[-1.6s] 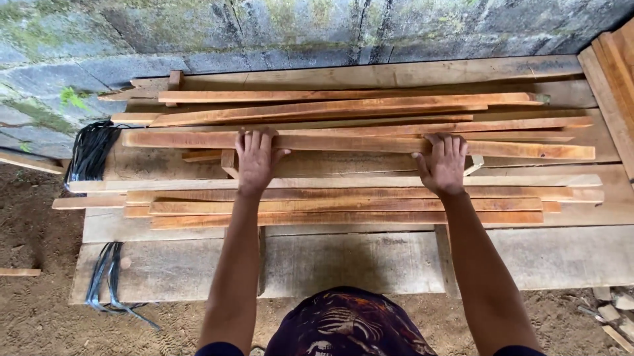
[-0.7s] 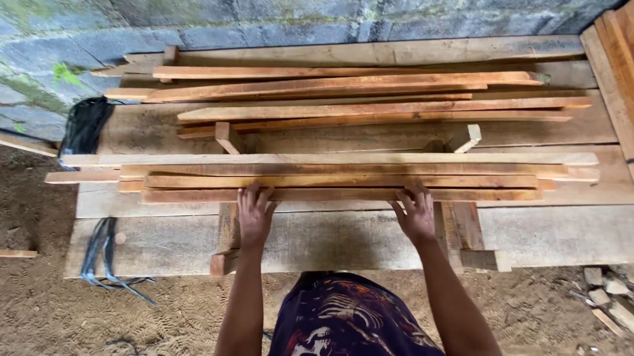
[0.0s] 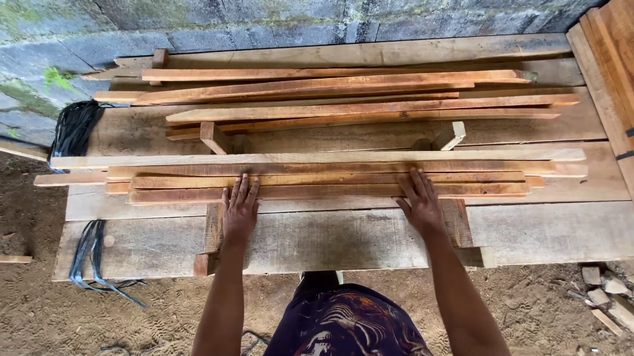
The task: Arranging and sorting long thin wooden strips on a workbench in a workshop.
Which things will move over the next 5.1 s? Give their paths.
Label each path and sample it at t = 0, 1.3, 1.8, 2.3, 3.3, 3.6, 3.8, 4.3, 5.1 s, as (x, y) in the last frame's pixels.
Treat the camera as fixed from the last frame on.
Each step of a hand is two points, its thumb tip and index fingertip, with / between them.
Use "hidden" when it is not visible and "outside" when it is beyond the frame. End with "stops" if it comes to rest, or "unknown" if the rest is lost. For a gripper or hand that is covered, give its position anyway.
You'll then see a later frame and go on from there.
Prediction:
left hand: (261, 200)/(258, 179) (279, 199)/(277, 154) (269, 197)/(278, 162) (270, 197)/(278, 161) (334, 197)/(331, 161) (380, 198)/(386, 160) (394, 192)/(397, 158) (406, 199)/(404, 158) (424, 197)/(420, 155)
right hand: (394, 198)/(398, 177) (387, 196)/(389, 156) (402, 192)/(394, 157) (401, 195)/(395, 156) (387, 195)/(397, 153) (391, 192)/(396, 157) (401, 196)/(398, 157) (465, 199)/(468, 153) (467, 198)/(469, 151)

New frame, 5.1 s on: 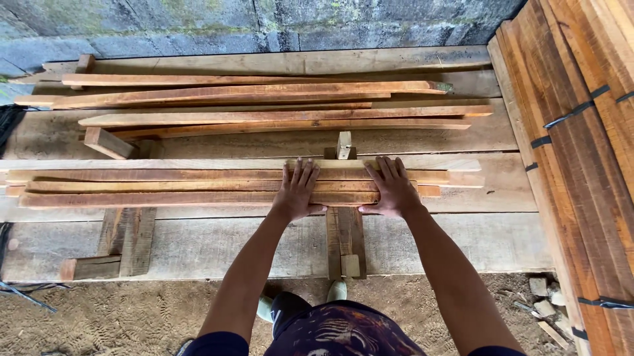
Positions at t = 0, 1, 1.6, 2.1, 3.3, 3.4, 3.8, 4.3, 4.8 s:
reddish-brown wooden strip: (218, 200) (239, 190) (236, 197) (232, 196) (234, 191) (225, 193) (212, 193) stops
left hand: (323, 209)/(319, 167) (238, 203)/(228, 159) (238, 207)/(229, 164) (235, 207)/(226, 164) (136, 203)/(128, 159) (137, 204)/(126, 160) (133, 205)/(126, 163) (109, 204)/(105, 159) (110, 205)/(106, 161)
right hand: (361, 213)/(365, 165) (304, 208)/(330, 157) (244, 209)/(251, 159) (244, 209)/(250, 160) (201, 205)/(203, 154) (179, 206)/(176, 156) (164, 207)/(159, 159) (164, 205)/(161, 159) (169, 205)/(163, 159)

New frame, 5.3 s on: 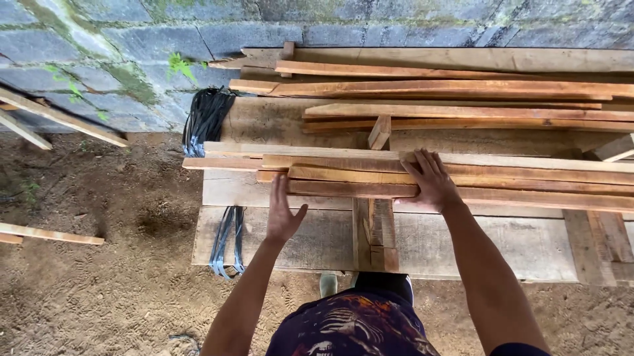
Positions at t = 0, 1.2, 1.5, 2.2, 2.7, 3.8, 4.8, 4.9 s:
reddish-brown wooden strip: (485, 197) (487, 195) (487, 196) (481, 197) (480, 198) (465, 192) (458, 197) (456, 196)
golden-orange wooden strip: (485, 183) (485, 183) (485, 183) (481, 184) (481, 184) (471, 182) stops
left hand: (308, 205)/(290, 174) (310, 197)/(291, 168) (306, 196)/(288, 168) (296, 187)/(281, 172) (299, 191)/(274, 179) (286, 191)/(277, 186) (269, 192)/(254, 180) (268, 191)/(253, 179)
right hand: (400, 202)/(402, 163) (380, 199)/(386, 172) (378, 199)/(385, 173) (375, 198)/(377, 173) (371, 199)/(373, 175) (356, 193)/(357, 180) (345, 194)/(345, 185) (344, 194)/(343, 185)

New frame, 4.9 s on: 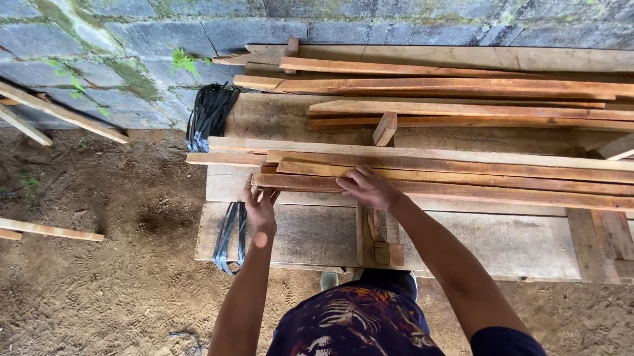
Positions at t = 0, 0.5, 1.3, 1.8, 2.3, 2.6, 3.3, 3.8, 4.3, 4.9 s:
golden-orange wooden strip: (472, 180) (472, 180) (472, 180) (466, 178) (466, 179) (462, 177) (448, 177) stops
left hand: (266, 186)/(251, 173) (262, 186)/(248, 175) (269, 188)/(253, 174) (247, 170)/(251, 171) (262, 171)/(265, 171) (264, 170)/(266, 170) (255, 171)/(264, 175) (252, 165)/(263, 176) (241, 168)/(233, 169) (202, 169)/(182, 160)
right hand: (341, 191)/(341, 181) (341, 191)/(335, 180) (343, 191)/(339, 180) (357, 177)/(354, 164) (356, 177)/(359, 168) (354, 177)/(358, 167) (337, 176)/(339, 167) (332, 174)/(335, 165) (354, 167)/(356, 158) (367, 168)/(372, 159)

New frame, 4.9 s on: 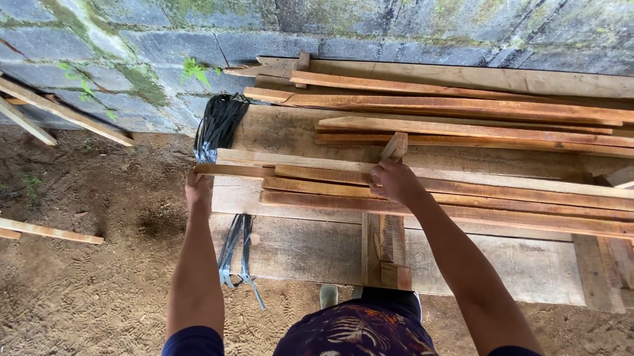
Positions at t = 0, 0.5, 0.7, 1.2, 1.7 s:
brown wooden strip with tan end: (480, 190) (477, 191) (476, 190) (456, 187) (456, 189)
long pale pinkish wooden strip: (446, 189) (473, 193) (480, 193) (489, 192) (488, 194)
left hand: (206, 177)/(187, 168) (230, 186)/(228, 167) (239, 187)/(239, 168) (249, 183)/(251, 171) (255, 181)/(254, 170)
right hand: (373, 184)/(378, 176) (373, 185)/(377, 176) (371, 185)/(375, 176) (351, 182)/(356, 173) (354, 184)/(357, 173)

